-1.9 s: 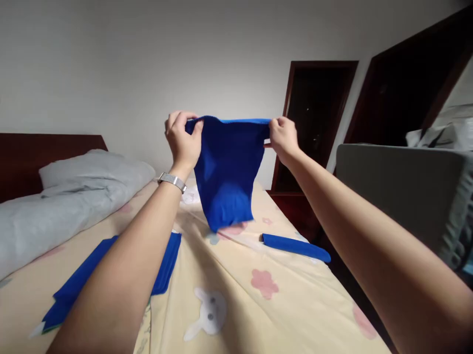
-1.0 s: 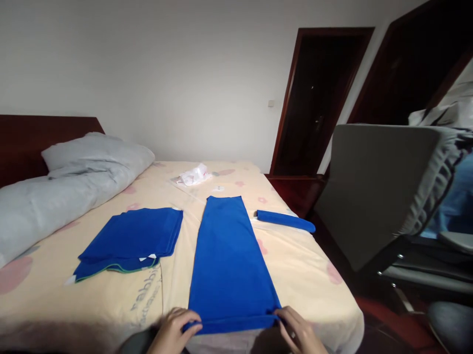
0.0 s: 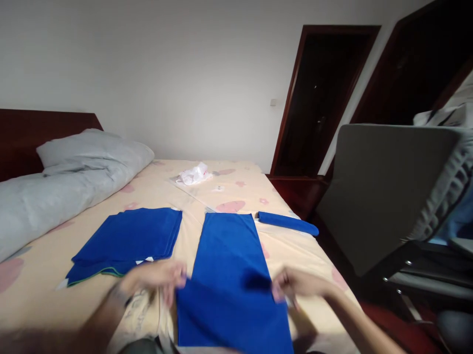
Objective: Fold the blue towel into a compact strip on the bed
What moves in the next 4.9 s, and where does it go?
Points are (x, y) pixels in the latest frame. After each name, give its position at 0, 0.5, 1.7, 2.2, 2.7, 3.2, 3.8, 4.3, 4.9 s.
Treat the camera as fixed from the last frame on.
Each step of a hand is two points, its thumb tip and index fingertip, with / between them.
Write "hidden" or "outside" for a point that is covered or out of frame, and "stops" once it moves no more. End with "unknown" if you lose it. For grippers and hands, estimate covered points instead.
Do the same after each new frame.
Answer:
blue towel: (231, 280) (237, 141) (230, 247) (231, 245) (232, 248) (233, 247) (232, 245) (231, 240) (231, 246)
left hand: (189, 281)/(182, 279) (201, 112)/(198, 112) (200, 278)/(195, 285) (197, 286)/(191, 293) (195, 288)/(191, 292) (198, 287)/(202, 286) (194, 295)/(202, 288) (200, 278)/(195, 274) (195, 282)/(195, 276)
right hand: (277, 297)/(286, 296) (294, 120)/(291, 120) (265, 283)/(266, 291) (270, 286)/(277, 295) (271, 287)/(281, 299) (279, 284)/(286, 291) (273, 289)/(270, 290) (268, 276)/(270, 275) (272, 280)/(273, 284)

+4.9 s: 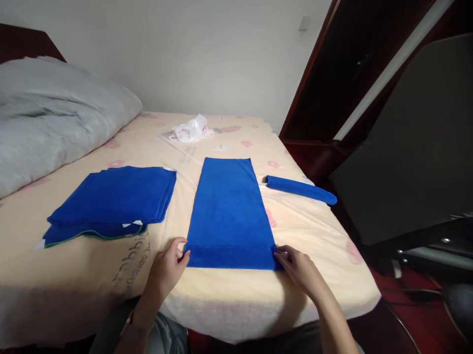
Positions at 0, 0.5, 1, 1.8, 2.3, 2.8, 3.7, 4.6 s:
left hand: (187, 251)/(187, 244) (196, 263)/(200, 256) (188, 248)/(190, 243) (189, 245)/(181, 256) (192, 264)/(202, 250) (191, 234)/(191, 235) (189, 258)/(200, 244) (191, 242)/(188, 235)
right hand: (277, 252)/(276, 254) (272, 263)/(268, 255) (274, 243)/(270, 240) (274, 249)/(277, 251) (272, 268)/(262, 254) (275, 233)/(271, 232) (275, 259)/(264, 243) (277, 244)/(273, 242)

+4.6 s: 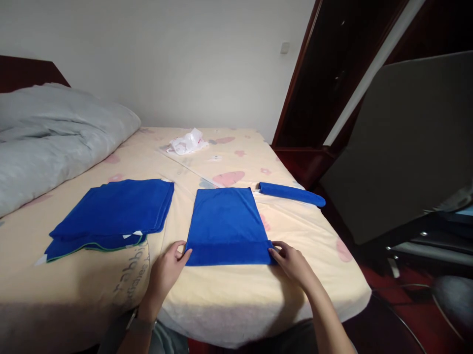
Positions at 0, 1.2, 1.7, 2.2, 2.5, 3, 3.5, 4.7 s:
blue towel: (228, 228) (227, 225) (227, 233) (226, 223) (228, 233) (228, 237) (228, 232) (225, 247)
left hand: (190, 250)/(186, 244) (188, 243)/(186, 236) (186, 264)/(198, 250) (188, 242)/(189, 234) (188, 241)/(185, 230) (185, 262)/(196, 243) (188, 240)/(189, 233) (187, 247)/(180, 253)
right hand: (271, 247)/(268, 246) (269, 238)/(266, 237) (268, 260)/(259, 246) (267, 235)/(263, 230) (269, 236)/(266, 235) (269, 261)/(260, 242) (268, 235)/(265, 228) (266, 243)/(267, 232)

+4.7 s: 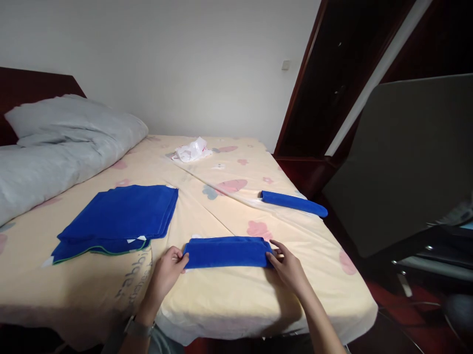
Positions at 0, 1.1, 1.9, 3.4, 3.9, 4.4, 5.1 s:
blue towel: (228, 253) (229, 252) (272, 208) (292, 210) stops
left hand: (190, 252)/(183, 258) (194, 249)/(191, 256) (235, 203)/(231, 208) unknown
right hand: (269, 250)/(269, 239) (265, 251)/(268, 249) (320, 212)/(324, 208) (227, 265)/(224, 267) stops

